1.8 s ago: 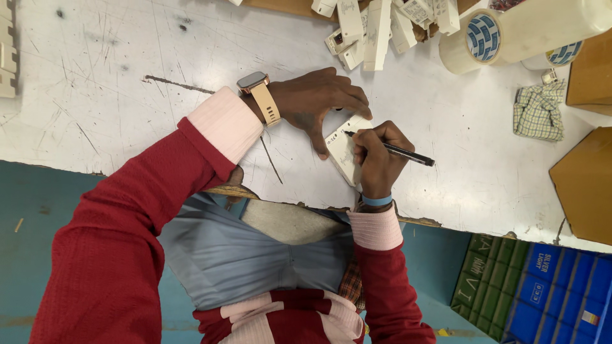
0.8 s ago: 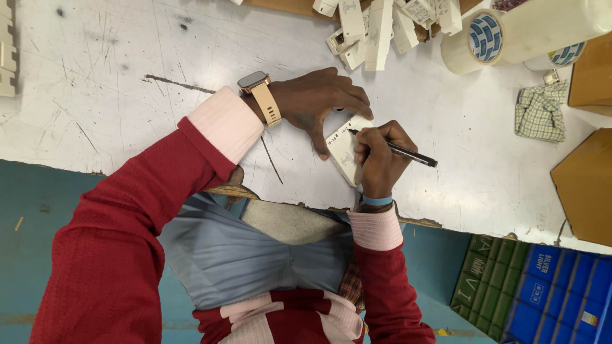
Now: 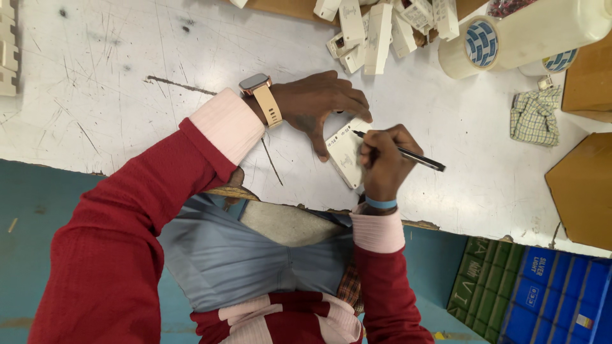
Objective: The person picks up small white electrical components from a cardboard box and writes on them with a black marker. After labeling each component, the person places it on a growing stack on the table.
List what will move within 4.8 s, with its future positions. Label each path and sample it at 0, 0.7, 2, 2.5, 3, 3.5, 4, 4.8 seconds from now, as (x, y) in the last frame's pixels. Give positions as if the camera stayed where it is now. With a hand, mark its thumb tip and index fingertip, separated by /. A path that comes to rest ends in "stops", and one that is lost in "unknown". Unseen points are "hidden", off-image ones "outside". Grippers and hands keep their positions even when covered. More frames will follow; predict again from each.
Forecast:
black marker pen: (401, 151) (402, 140) (405, 140) (407, 142) (405, 139) (404, 139) (401, 139) (435, 163)
right hand: (377, 131)/(375, 143) (378, 124)/(375, 136) (382, 121)/(379, 132) (385, 122)/(383, 133) (384, 121)/(382, 133) (382, 121)/(379, 132) (378, 123)/(376, 134) (418, 138)/(416, 151)

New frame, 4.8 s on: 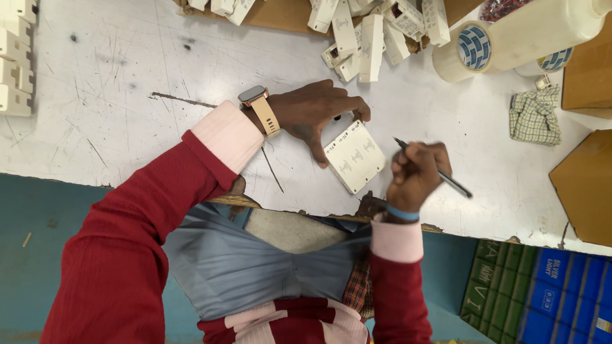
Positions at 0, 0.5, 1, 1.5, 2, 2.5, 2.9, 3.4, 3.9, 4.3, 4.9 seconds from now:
black marker pen: (433, 168) (453, 189) (446, 174) (439, 161) (434, 153) (441, 157) (445, 163) (438, 159) (426, 161) (456, 174) (456, 178)
bunch of white electrical components: (355, 157) (370, 124) outside outside outside stops
white rectangular electrical component: hidden hidden hidden hidden hidden hidden (421, 0) (420, 81) (402, 135) (443, 134) (432, 139)
white rectangular electrical component: hidden hidden hidden hidden hidden hidden hidden (390, 48) (369, 94) (361, 100) (337, 127)
white rectangular electrical component: hidden hidden hidden hidden hidden hidden hidden (413, 85) (396, 135) (395, 144) (395, 144)
white rectangular electrical component: hidden hidden hidden hidden hidden hidden hidden (438, 80) (432, 133) (425, 134) (412, 170)
left hand: (317, 166)/(359, 121) (323, 143)/(338, 63) outside outside outside outside (418, 40)/outside (376, 85)/(384, 21) (356, 113)/(338, 70) (347, 120)/(337, 69) (325, 134)/(316, 107)
right hand: (415, 145)/(414, 158) (455, 158)/(451, 156) (449, 143)/(441, 144) (437, 130)/(430, 130) (430, 122)/(423, 125) (445, 128)/(433, 128) (454, 135)/(430, 133) (437, 137)/(438, 129) (409, 139)/(426, 129) (458, 150)/(451, 145) (451, 151)/(452, 149)

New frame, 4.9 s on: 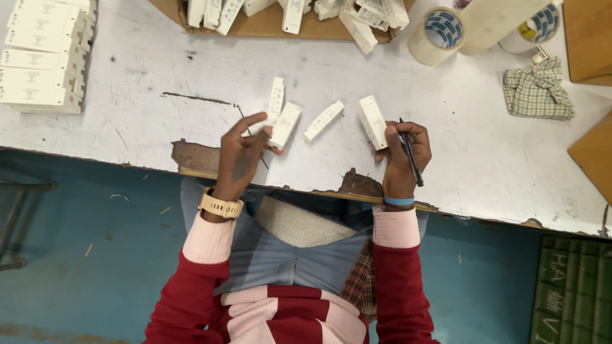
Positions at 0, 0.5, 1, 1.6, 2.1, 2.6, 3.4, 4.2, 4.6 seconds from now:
black marker pen: (410, 153) (395, 155) (369, 149) (394, 149) (380, 150) (372, 152) (383, 140) (384, 140) (388, 148)
white rectangular electrical component: (374, 121) (358, 133) (351, 124) (383, 124) (365, 128) (356, 125) (365, 115) (363, 112) (360, 112)
white rectangular electrical component: (285, 125) (339, 155) (342, 145) (374, 135) (353, 135) (349, 136) (357, 125) stops
white rectangular electrical component: (323, 120) (323, 120) (326, 109) (329, 147) (337, 144) (337, 147) (345, 134) (341, 131) (339, 131)
white rectangular electrical component: (275, 100) (275, 100) (275, 100) (275, 100) (275, 100) (275, 100) (321, 151) (319, 131) (316, 126)
left hand: (272, 129)/(268, 114) (322, 158)/(327, 152) (314, 133)/(306, 114) (313, 150)/(310, 137) (344, 163)/(333, 170) (289, 130)/(267, 114) (318, 161)/(319, 146) (317, 168)/(357, 91) (314, 167)/(353, 85)
right hand: (394, 128)/(399, 127) (375, 132)/(382, 131) (337, 158)/(356, 130) (376, 145)/(390, 119) (347, 143)/(372, 122) (341, 159)/(360, 127) (345, 146)/(372, 115) (370, 120)/(389, 111) (388, 127)/(393, 120)

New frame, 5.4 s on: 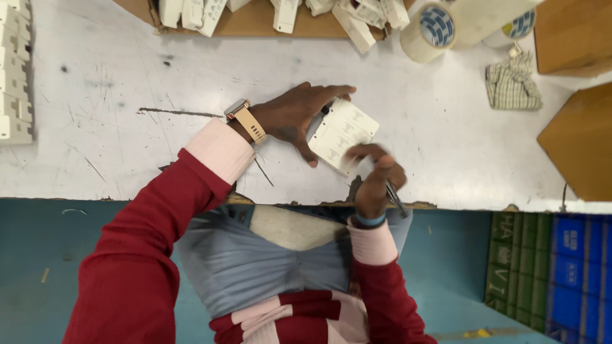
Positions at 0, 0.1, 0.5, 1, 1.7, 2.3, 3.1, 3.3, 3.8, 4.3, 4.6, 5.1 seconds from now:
black marker pen: (390, 188) (362, 167) (353, 160) (353, 163) (353, 164) (353, 163) (353, 162) (355, 162) (356, 160) (354, 161) (353, 161) (364, 154)
white rectangular electrical component: (358, 118) (358, 119) (351, 125) (351, 126) (353, 128) (353, 128) (353, 128) (353, 128) (353, 127) (352, 128) (353, 128) (347, 128)
white rectangular electrical component: (340, 142) (335, 138) (328, 142) (329, 143) (330, 145) (330, 146) (329, 145) (329, 145) (328, 144) (329, 145) (329, 144) (330, 154)
white rectangular electrical component: (332, 155) (325, 153) (315, 161) (314, 162) (314, 163) (316, 164) (316, 163) (316, 164) (316, 163) (315, 164) (316, 164) (322, 170)
left hand: (313, 169)/(355, 90) (309, 169)/(352, 98) (296, 178)/(347, 107) (296, 181)/(347, 109) (296, 183)/(346, 111) stops
right hand: (378, 147)/(360, 140) (348, 149)/(336, 146) (327, 151)/(325, 154) (330, 154)/(326, 158) (327, 153)/(325, 160) (328, 153)/(326, 160) (329, 151)/(328, 158) (331, 150)/(330, 158) (331, 148)/(329, 156) (330, 151)/(328, 158) (328, 150)/(326, 157) (337, 141)/(337, 147)

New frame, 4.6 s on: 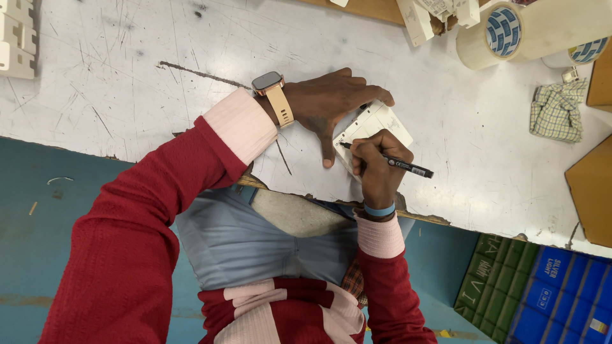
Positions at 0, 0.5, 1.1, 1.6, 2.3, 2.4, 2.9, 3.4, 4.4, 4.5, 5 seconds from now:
black marker pen: (387, 161) (401, 156) (398, 150) (400, 149) (402, 147) (400, 146) (403, 147) (409, 146) (412, 135) stops
white rectangular electrical component: (394, 123) (387, 121) (390, 116) (390, 116) (391, 116) (390, 115) (391, 115) (391, 115) (389, 110) stops
right hand: (362, 143)/(358, 150) (374, 135)/(373, 141) (374, 134)/(371, 142) (375, 132)/(372, 140) (378, 129)/(375, 139) (378, 129)/(374, 138) (380, 127)/(377, 138) (386, 128)/(383, 138) (389, 117)/(387, 127) stops

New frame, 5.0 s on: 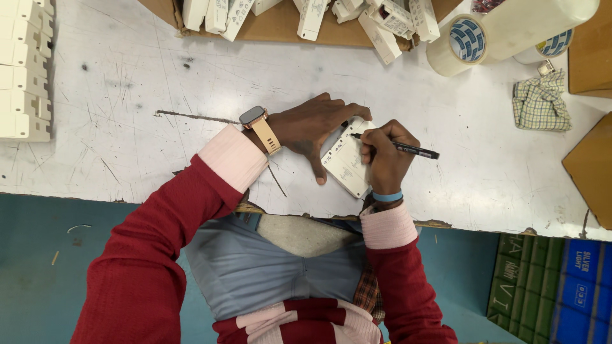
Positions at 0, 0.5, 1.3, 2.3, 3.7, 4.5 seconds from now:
black marker pen: (395, 145) (393, 144) (394, 143) (410, 132) (410, 128) (411, 127)
left hand: (317, 186)/(366, 119) (316, 188)/(365, 120) (315, 186)/(365, 119) (321, 187)/(376, 95) stops
right hand: (370, 131)/(369, 141) (370, 129)/(369, 140) (372, 128)/(370, 139) (385, 119)/(386, 130) (387, 113)/(386, 124) (388, 114)/(386, 124)

